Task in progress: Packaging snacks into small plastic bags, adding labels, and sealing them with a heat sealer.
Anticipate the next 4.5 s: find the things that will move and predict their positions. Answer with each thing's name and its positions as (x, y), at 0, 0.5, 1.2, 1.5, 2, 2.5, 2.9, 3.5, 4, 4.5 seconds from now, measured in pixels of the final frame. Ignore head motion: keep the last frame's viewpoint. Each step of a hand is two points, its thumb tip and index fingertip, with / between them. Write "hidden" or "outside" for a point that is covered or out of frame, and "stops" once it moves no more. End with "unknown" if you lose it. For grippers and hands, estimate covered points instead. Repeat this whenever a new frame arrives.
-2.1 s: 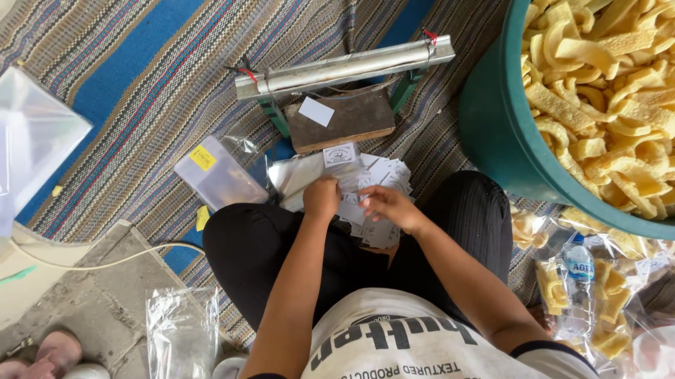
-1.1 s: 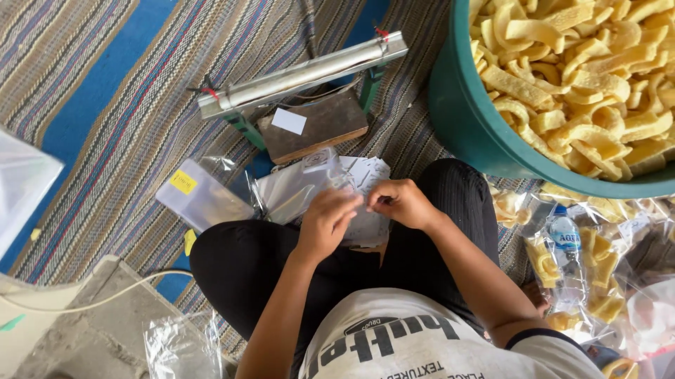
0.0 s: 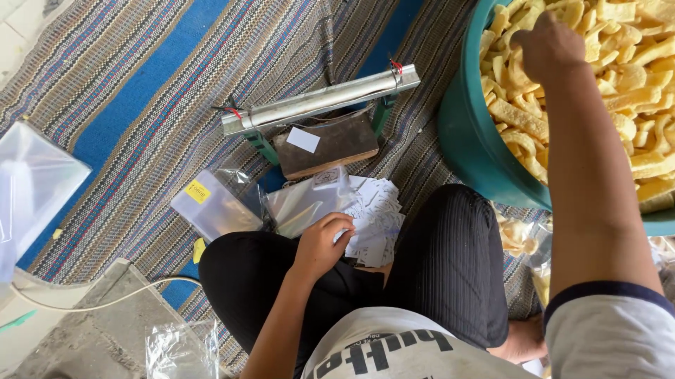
small clear plastic bag: (365, 232) (357, 221) (371, 238) (373, 241) (373, 244) (359, 236) (344, 214) (338, 203) stops
bunch of yellow crackers: (551, 23) (558, 50) (372, 220) (372, 217) (361, 230) (352, 241) (347, 225) (343, 215) stops
left hand: (352, 232)/(352, 230) (351, 225)/(346, 225) (371, 236)/(369, 238) (373, 238)/(372, 236) (378, 248)/(380, 249) (355, 250)/(362, 219) (343, 228)/(344, 199) (342, 218)/(337, 194) stops
right hand: (525, 62)/(510, 40) (579, 59)/(582, 31) (390, 217)/(373, 210) (377, 222)/(371, 214) (377, 255)/(375, 240) (474, 164)/(478, 146) (475, 148)/(498, 122) (473, 149)/(501, 131) stops

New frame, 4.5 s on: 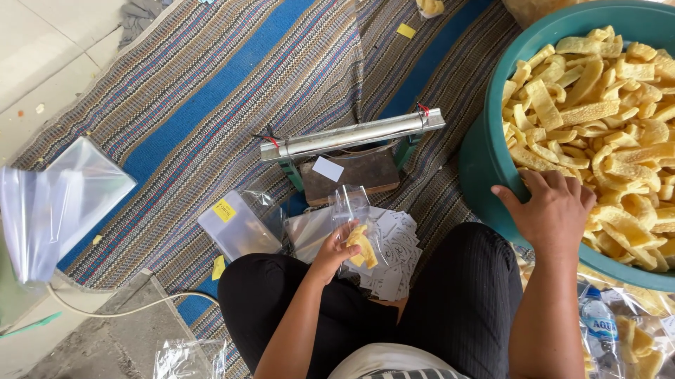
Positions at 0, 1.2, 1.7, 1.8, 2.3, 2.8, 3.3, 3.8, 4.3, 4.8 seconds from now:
small clear plastic bag: (356, 234) (383, 267) (388, 260) (388, 257) (387, 256) (386, 257) (385, 256) (388, 236) (389, 241) (383, 250)
bunch of yellow crackers: (361, 246) (372, 274) (378, 268) (378, 265) (374, 264) (373, 263) (373, 263) (373, 247) (380, 247) (375, 257)
curved yellow cracker: hidden (599, 170) (409, 231) (409, 234) (410, 250) (404, 257) (401, 259) (405, 234) (394, 245) (390, 246)
left hand: (360, 248)/(358, 224) (375, 280)/(381, 247) (387, 288)/(386, 247) (386, 286)/(382, 245) (383, 283)/(380, 244) (383, 281)/(378, 242) (382, 279)/(378, 241) (385, 265)/(375, 224) (382, 262)/(374, 222) (381, 263)/(371, 228)
right hand: (494, 191)/(521, 178) (595, 176)/(601, 169) (412, 237)/(415, 216) (414, 238)/(413, 215) (413, 246)/(407, 230) (407, 250)/(406, 235) (406, 249)/(405, 235) (420, 222)/(417, 217) (409, 227)/(410, 223) (399, 225)/(399, 221)

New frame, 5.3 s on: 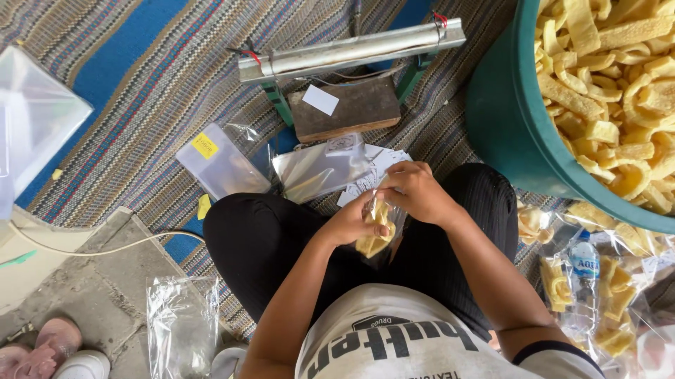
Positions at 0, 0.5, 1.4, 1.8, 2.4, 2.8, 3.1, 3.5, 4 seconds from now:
small clear plastic bag: (377, 226) (320, 206) (354, 198) (370, 200) (370, 181) (396, 208) (389, 194) (384, 209) (360, 184)
white paper label with logo: (341, 144) (338, 149) (396, 181) (457, 142) (384, 185) (390, 214) (386, 210) (374, 205) (340, 173)
bunch of yellow crackers: (373, 238) (330, 224) (361, 222) (368, 213) (362, 190) (375, 194) (387, 197) (392, 222) (374, 202)
curved yellow cracker: (380, 214) (310, 200) (348, 195) (366, 192) hidden hidden hidden hidden hidden
left hand: (389, 230)/(385, 192) (313, 214)/(322, 173) (362, 220)/(360, 174) (379, 236)/(371, 171) (368, 208)/(370, 155) (389, 232)/(391, 182) (395, 230)/(384, 177) (380, 234)/(370, 169) (362, 199)/(346, 154)
right hand: (378, 196)/(380, 193) (347, 147)/(343, 146) (413, 185)/(410, 179) (458, 146)/(476, 133) (395, 183)/(394, 182) (406, 210)/(400, 203) (582, 69)/(572, 71) (546, 32)/(546, 21) (582, 91)/(581, 92)

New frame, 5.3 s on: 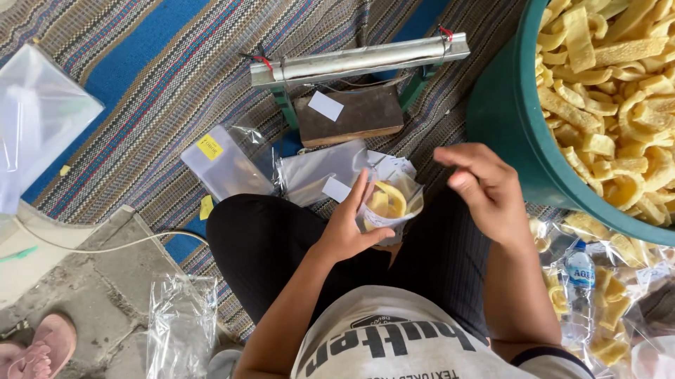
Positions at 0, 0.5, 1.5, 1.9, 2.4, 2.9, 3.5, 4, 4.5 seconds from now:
small clear plastic bag: (389, 202) (389, 227) (378, 183) (375, 146) (371, 124) (370, 121) (371, 124) (369, 171) (343, 205)
white paper label with logo: (382, 221) hidden hidden (377, 161) (373, 137) (373, 133) (374, 134) hidden hidden
bunch of yellow crackers: (382, 204) (388, 217) (381, 181) (373, 167) (370, 144) (369, 143) (370, 145) (360, 176) (335, 211)
small curved yellow cracker: (393, 196) (396, 209) (380, 147) (377, 133) (370, 108) (369, 105) (370, 105) hidden hidden
left hand: (391, 236)/(364, 171) (384, 252)/(380, 252) (359, 194)/(349, 189) (347, 118)/(343, 120) (336, 93)/(336, 96) (336, 91)/(334, 94) (336, 88)/(336, 91) (345, 153)/(339, 158) (316, 201)/(316, 205)
right hand: (437, 193)/(423, 168) (430, 256)/(421, 255) (399, 181)/(401, 181) (408, 108)/(407, 115) (404, 79)/(405, 87) (404, 76)/(403, 84) (407, 79)/(405, 87) (435, 126)/(429, 134) (420, 169)/(417, 154)

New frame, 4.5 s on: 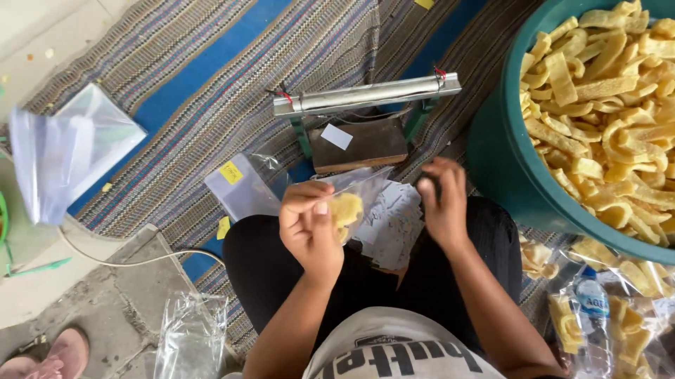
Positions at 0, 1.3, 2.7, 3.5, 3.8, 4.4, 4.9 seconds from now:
small clear plastic bag: hidden hidden (358, 190) (372, 199) (395, 221) (404, 226) (388, 234)
left hand: (327, 203)/(327, 208) (236, 290)/(252, 282) (366, 208)/(366, 199) (368, 192)/(366, 191) (390, 215)/(383, 212) (392, 233)/(399, 222) (371, 235)/(371, 239)
right hand: (421, 185)/(418, 171) (489, 231)/(491, 208) (397, 213)/(395, 198) (390, 214)/(389, 200) (400, 218)/(403, 219) (491, 207)/(479, 193) (534, 129)/(536, 107)

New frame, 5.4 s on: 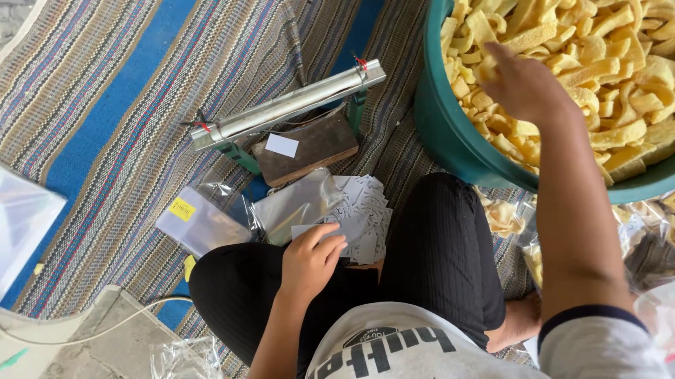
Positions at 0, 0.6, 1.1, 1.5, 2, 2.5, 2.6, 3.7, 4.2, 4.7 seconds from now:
small clear plastic bag: (350, 232) (356, 238) (353, 231) (366, 224) (362, 227) (375, 226) (375, 228) (352, 241) (346, 232) (351, 238)
flat yellow crackers: (487, 69) (360, 193) (345, 212) (367, 232) (362, 237) (367, 239) (367, 240) (359, 252) (352, 246) (353, 251)
long curved yellow cracker: hidden hidden hidden hidden (521, 10) (372, 186) (363, 197) (345, 236) (341, 222) (348, 224)
left hand: (341, 239)/(342, 240) (355, 232)/(355, 230) (352, 231)/(353, 230) (374, 265)/(373, 226) (370, 276)/(369, 234) (366, 277)/(368, 235) (367, 278)/(368, 239) (352, 270)/(357, 221) (355, 262)/(343, 208) (358, 269)/(346, 211)
right hand: (484, 82)/(485, 47) (374, 196)/(379, 160) (355, 251)/(343, 212) (380, 219)/(368, 199) (504, 50)/(513, 29) (399, 166)/(395, 171) (387, 180)/(382, 189) (517, 46)/(498, 42) (503, 71)/(501, 45) (501, 53)/(495, 39)

